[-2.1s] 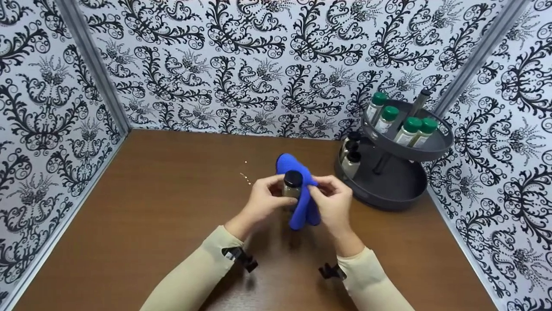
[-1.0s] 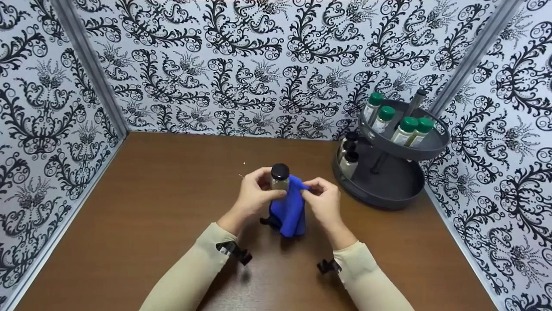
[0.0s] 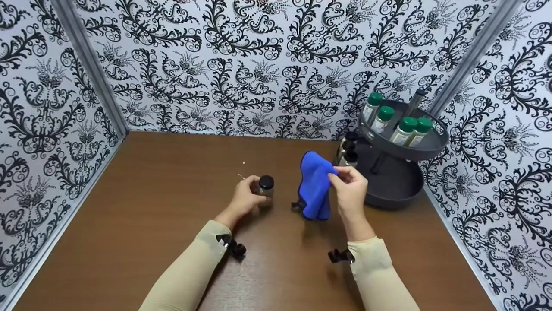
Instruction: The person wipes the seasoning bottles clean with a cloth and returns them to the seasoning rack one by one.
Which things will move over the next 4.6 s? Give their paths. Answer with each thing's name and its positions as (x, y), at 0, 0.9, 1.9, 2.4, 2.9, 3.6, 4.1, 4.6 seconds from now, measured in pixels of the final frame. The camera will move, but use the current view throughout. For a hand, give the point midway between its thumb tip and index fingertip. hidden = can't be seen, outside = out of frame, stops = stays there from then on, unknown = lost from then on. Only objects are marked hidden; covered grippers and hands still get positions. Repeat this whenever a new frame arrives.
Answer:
black-capped seasoning bottle: (265, 190) (264, 188) (276, 185) (287, 191) (285, 186) (282, 183) (289, 188) (286, 186)
blue cloth: (315, 186) (314, 186) (307, 191) (298, 197) (290, 211) (288, 213) (300, 195) (296, 205)
left hand: (268, 194) (267, 191) (281, 189) (292, 194) (289, 188) (288, 185) (294, 192) (293, 190)
right hand: (332, 174) (330, 174) (321, 179) (305, 187) (298, 193) (297, 194) (309, 185) (304, 189)

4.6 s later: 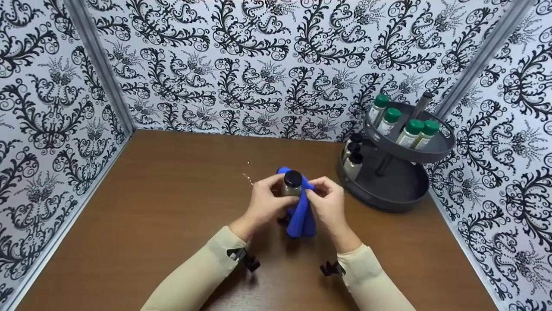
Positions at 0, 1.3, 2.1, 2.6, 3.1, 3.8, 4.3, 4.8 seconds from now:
black-capped seasoning bottle: (292, 187) (293, 189) (294, 190) (292, 186) (293, 188) (291, 185) (277, 181) (270, 189)
blue cloth: (301, 206) (304, 194) (307, 191) (298, 209) (303, 200) (298, 215) (303, 198) (321, 189)
left hand: (299, 191) (299, 192) (300, 193) (298, 190) (298, 191) (298, 189) (284, 186) (274, 192)
right hand: (309, 190) (312, 187) (316, 186) (305, 193) (311, 188) (307, 194) (318, 186) (337, 176)

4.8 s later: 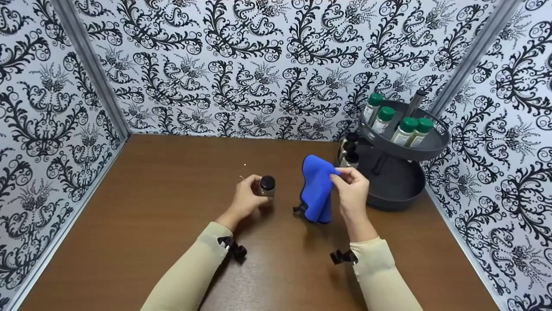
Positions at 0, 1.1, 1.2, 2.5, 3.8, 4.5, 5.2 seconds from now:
black-capped seasoning bottle: (267, 190) (266, 189) (265, 189) (277, 190) (288, 191) (284, 185) (289, 192)
blue cloth: (317, 189) (312, 192) (311, 192) (304, 194) (298, 201) (288, 218) (301, 194)
left hand: (270, 193) (273, 190) (272, 191) (284, 196) (293, 196) (290, 189) (295, 196)
right hand: (332, 176) (326, 178) (325, 179) (318, 182) (308, 187) (297, 197) (308, 187)

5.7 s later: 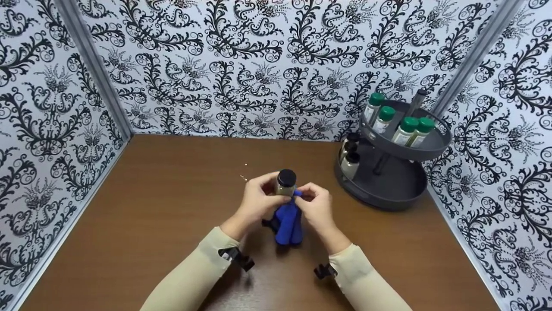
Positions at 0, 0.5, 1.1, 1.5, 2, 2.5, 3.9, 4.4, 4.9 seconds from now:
black-capped seasoning bottle: (285, 187) (291, 192) (285, 185) (291, 190) (287, 187) (294, 194) (274, 175) (335, 167) (359, 163)
blue cloth: (288, 219) (302, 197) (289, 219) (303, 191) (290, 216) (304, 192) (287, 205) stops
left hand: (290, 189) (296, 196) (291, 188) (295, 194) (292, 189) (297, 196) (280, 180) (337, 171) (363, 167)
right hand: (297, 197) (312, 184) (298, 196) (314, 183) (299, 193) (314, 182) (353, 188) (370, 196) (369, 195)

